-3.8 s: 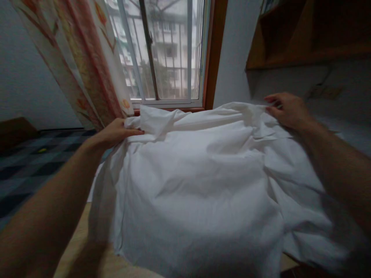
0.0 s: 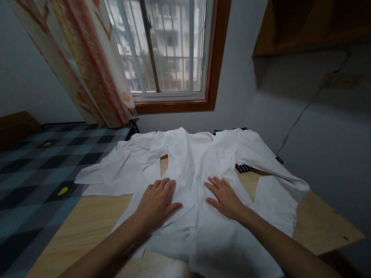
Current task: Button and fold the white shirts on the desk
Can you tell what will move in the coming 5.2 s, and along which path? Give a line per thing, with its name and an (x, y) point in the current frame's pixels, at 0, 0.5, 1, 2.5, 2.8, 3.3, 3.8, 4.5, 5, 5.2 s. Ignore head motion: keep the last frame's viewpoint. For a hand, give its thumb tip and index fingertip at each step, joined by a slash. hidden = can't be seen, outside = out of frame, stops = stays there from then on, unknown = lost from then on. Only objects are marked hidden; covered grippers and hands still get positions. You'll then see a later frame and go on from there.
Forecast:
white button-up shirt: (194, 199) (195, 199) (196, 199) (198, 198) (196, 199) (197, 196) (205, 191) (204, 188) stops
right hand: (207, 199)/(205, 185) (211, 202)/(207, 187) (219, 208)/(213, 192) (233, 229)/(223, 206) (234, 233)/(224, 209) (217, 177)/(209, 168) (216, 152)/(214, 152) (211, 141)/(213, 140) (205, 143)/(209, 139) (206, 144)/(211, 133)

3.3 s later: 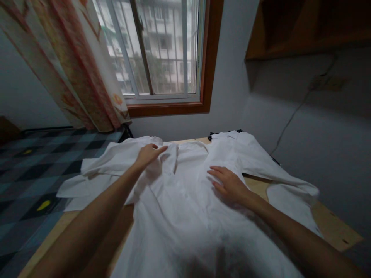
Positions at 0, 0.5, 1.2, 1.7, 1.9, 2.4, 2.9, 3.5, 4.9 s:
white button-up shirt: (194, 205) (203, 199) (202, 195) (202, 195) (202, 195) (203, 194) (203, 195) (203, 192) (202, 191)
right hand: (214, 183)/(206, 174) (212, 156)/(210, 156) (207, 145)/(209, 144) (201, 147)/(205, 142) (202, 148)/(207, 136) (206, 149)/(207, 149) (204, 150)/(205, 150) (205, 149)/(206, 141) (205, 149)/(207, 141)

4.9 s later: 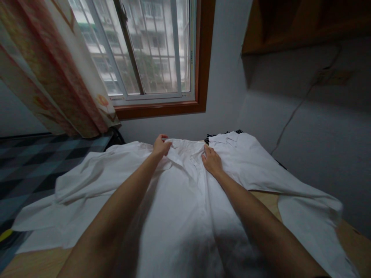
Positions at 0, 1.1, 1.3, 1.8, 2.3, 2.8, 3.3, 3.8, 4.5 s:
white button-up shirt: (201, 205) (199, 203) (199, 203) (199, 212) (200, 217) (199, 211) (199, 206) stops
left hand: (170, 144)/(167, 137) (176, 141)/(171, 135) (186, 158)/(185, 149) (185, 179)/(187, 179) (183, 182)/(185, 184) (186, 164)/(187, 163) (183, 159)/(183, 158) stops
right hand: (203, 155)/(205, 146) (202, 143)/(203, 140) (194, 157)/(196, 147) (192, 167)/(195, 160) (198, 156)/(197, 157) (192, 163)/(194, 161) (187, 162)/(190, 159) (191, 154)/(189, 153) (189, 156)/(187, 156)

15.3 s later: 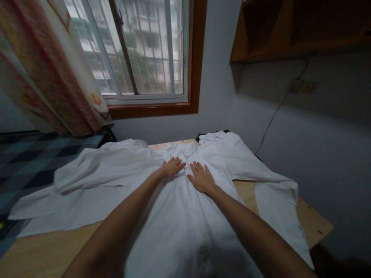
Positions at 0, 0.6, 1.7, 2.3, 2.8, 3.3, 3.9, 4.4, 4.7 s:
right hand: (188, 175)/(191, 164) (189, 173)/(191, 164) (192, 176)/(186, 171) (185, 176)/(186, 174) (185, 172)/(186, 172) (183, 169)/(185, 165) (188, 165)/(188, 167) (185, 166)/(183, 166) (185, 168)/(183, 169)

